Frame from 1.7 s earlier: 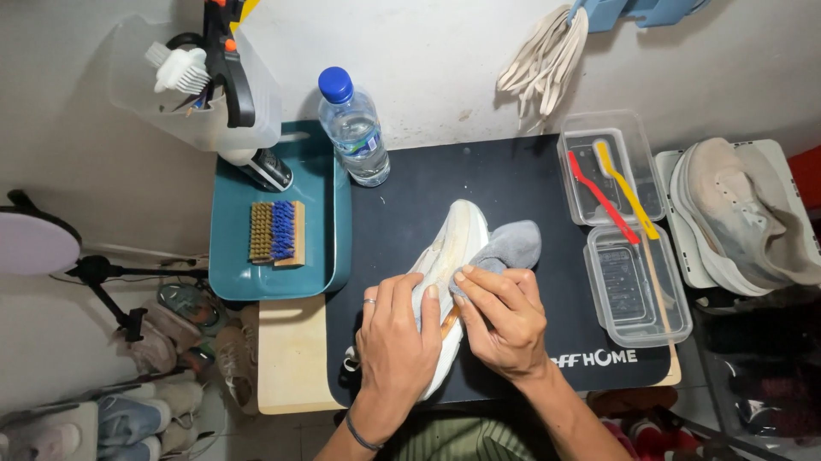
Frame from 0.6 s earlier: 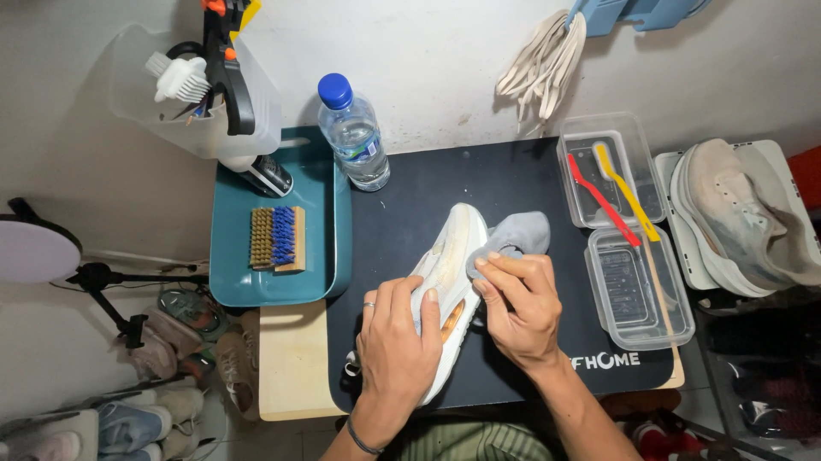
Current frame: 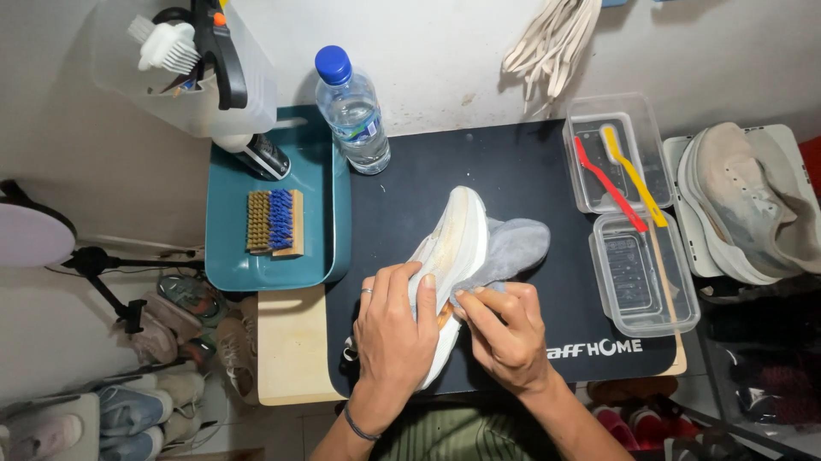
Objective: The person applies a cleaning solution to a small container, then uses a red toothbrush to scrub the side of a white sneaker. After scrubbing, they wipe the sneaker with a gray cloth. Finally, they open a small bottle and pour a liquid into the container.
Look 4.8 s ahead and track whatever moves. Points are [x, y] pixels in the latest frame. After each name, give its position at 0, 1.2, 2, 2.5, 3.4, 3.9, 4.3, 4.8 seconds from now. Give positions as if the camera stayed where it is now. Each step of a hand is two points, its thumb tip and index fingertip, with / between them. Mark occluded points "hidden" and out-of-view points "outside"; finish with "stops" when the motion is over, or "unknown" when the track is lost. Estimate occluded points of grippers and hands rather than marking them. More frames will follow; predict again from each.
white sneaker with orange sole insert: [441, 279] [442, 277] [446, 276] [440, 274] [455, 279] [470, 284] [459, 283] [446, 287]
gray cloth: [504, 255] [492, 276] [501, 260] [501, 266] [507, 244] [517, 260] [501, 271] [511, 251]
left hand: [427, 283]/[418, 270] [415, 279]/[417, 267] [429, 277]/[433, 254] [423, 270]/[429, 255] [466, 227]/[462, 195] [483, 226]/[470, 196] [470, 223]/[462, 193] [457, 225]/[455, 195]
right hand: [466, 302]/[461, 291] [498, 240]/[497, 227] [478, 276]/[481, 263] [477, 300]/[470, 287] [500, 203]/[489, 197] [514, 224]/[504, 217] [503, 241]/[494, 231] [487, 258]/[482, 249]

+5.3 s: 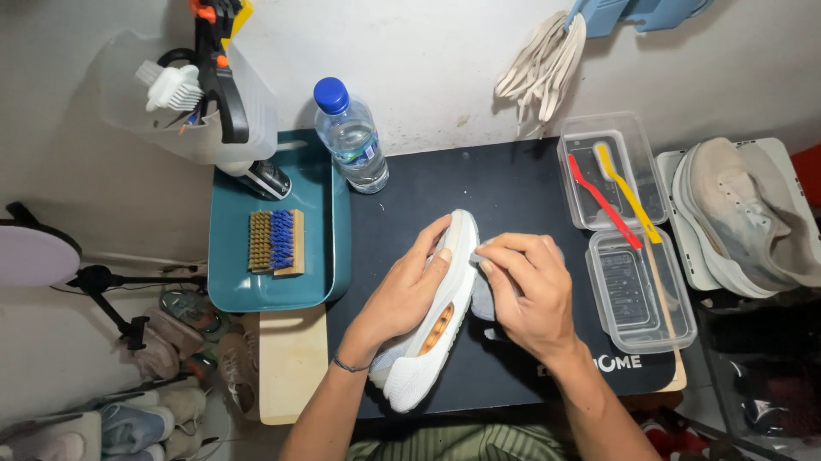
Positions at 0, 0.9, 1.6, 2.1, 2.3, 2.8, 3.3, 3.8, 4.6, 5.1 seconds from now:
white sneaker with orange sole insert: [430, 314] [425, 327] [419, 336] outside stops
gray cloth: [484, 289] [506, 245] [483, 204] [492, 185] stops
left hand: [445, 250]/[448, 215] [427, 247]/[433, 218] [437, 244]/[434, 219] [418, 228]/[430, 214] [395, 245]/[402, 221] unknown
right hand: [484, 256]/[476, 253] [518, 200]/[508, 192] [500, 190]/[495, 181] [457, 230]/[455, 225] [443, 251]/[462, 256] unknown

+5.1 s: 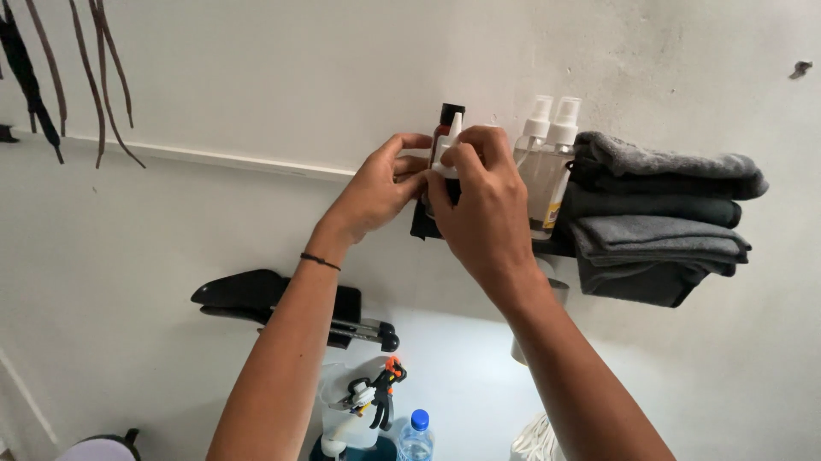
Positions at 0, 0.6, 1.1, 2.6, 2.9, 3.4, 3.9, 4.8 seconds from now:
small brown bottle with white and green label: [445, 143] [402, 151] [426, 314] outside outside outside outside outside
left hand: [439, 176]/[435, 141] [416, 178]/[398, 145] [436, 357]/[428, 311] outside outside outside outside outside
right hand: [437, 173]/[448, 165] [435, 185]/[442, 177] [438, 370]/[452, 339] outside outside outside outside outside

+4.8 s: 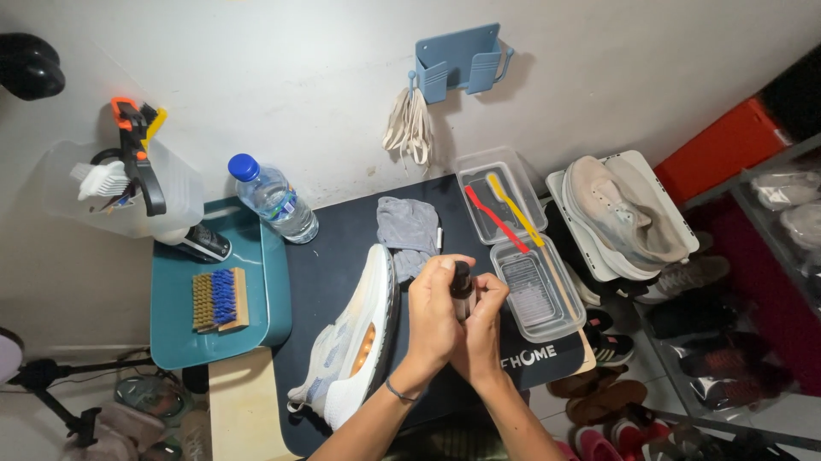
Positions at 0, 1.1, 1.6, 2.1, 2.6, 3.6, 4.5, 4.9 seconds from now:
white sneaker with orange sole insert: [351, 341] [351, 341] [351, 341] [351, 341] [351, 341] [351, 341] [380, 328] [382, 327]
small brown bottle with white and green label: [460, 292] [460, 301] [461, 297] [449, 305] [448, 307] [533, 286] [458, 289] [453, 292]
left hand: [449, 261]/[466, 279] [422, 256]/[439, 268] [423, 297]/[434, 302] [456, 318]/[443, 300] [455, 318]/[438, 297] [460, 312]/[451, 281] [421, 347]/[364, 280] [423, 343]/[365, 283]
right hand: [442, 302]/[475, 290] [452, 318]/[474, 293] [451, 311]/[475, 284] [449, 331]/[465, 296] [475, 310]/[454, 305] [553, 288]/[529, 278] [472, 280]/[457, 282] [467, 283]/[455, 287]

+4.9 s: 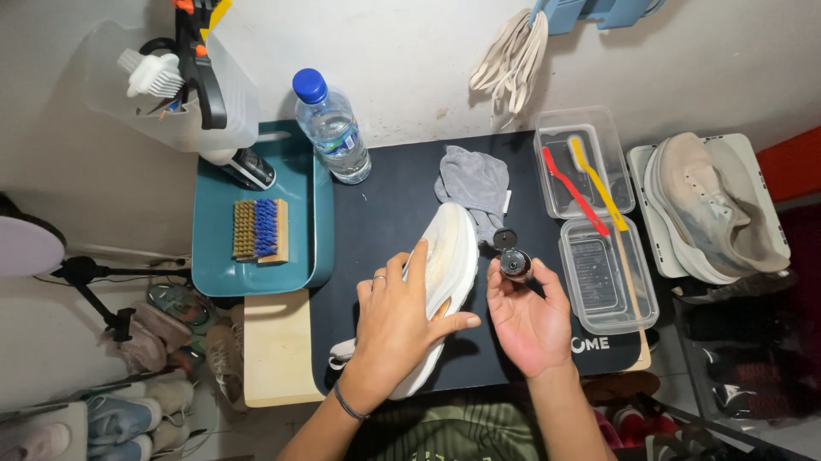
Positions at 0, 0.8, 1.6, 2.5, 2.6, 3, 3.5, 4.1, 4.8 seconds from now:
white sneaker with orange sole insert: [434, 295] [421, 299] [415, 298] [401, 304] stops
small brown bottle with white and green label: [516, 269] [508, 271] [516, 281] [690, 299] [681, 298] [678, 300] [685, 300] stops
left hand: [480, 321]/[423, 244] [411, 262]/[418, 247] [414, 261]/[407, 245] [553, 327]/[560, 304] [548, 326]/[555, 303] [543, 325]/[549, 303] [541, 324]/[545, 300] [540, 325]/[545, 301] [547, 326]/[552, 302]
right hand: [535, 263]/[519, 264] [530, 265]/[514, 271] [539, 274]/[517, 277] [664, 294]/[729, 292] [657, 293]/[710, 292] [653, 292]/[702, 293] [659, 292]/[707, 297] stops

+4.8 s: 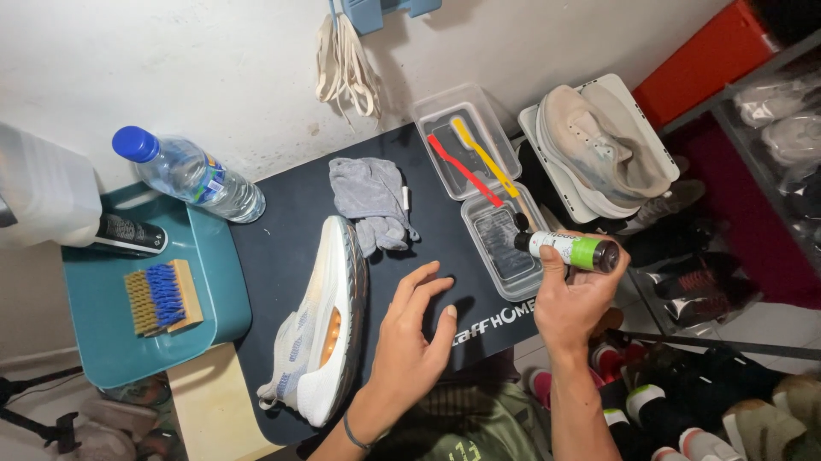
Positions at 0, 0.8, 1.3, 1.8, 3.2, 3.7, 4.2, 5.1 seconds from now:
gray cloth: [371, 202] [371, 202] [371, 202] [371, 202] [371, 202] [371, 202] [371, 202] [340, 210]
small brown bottle with white and green label: [568, 250] [575, 252] [578, 251] [571, 251] [426, 255] [281, 254] [240, 201] [211, 180]
left hand: [449, 309]/[451, 283] [454, 310]/[454, 282] [459, 308]/[459, 280] [455, 309]/[456, 281] [430, 251]/[413, 198] [285, 247]/[257, 203] [226, 257]/[163, 195] [266, 238]/[271, 208]
right hand: [547, 247]/[589, 240] [561, 248]/[599, 245] [574, 245]/[602, 242] [557, 248]/[597, 242] [466, 239]/[410, 239] [319, 274]/[314, 239] [249, 230]/[253, 195] [335, 185]/[330, 154]

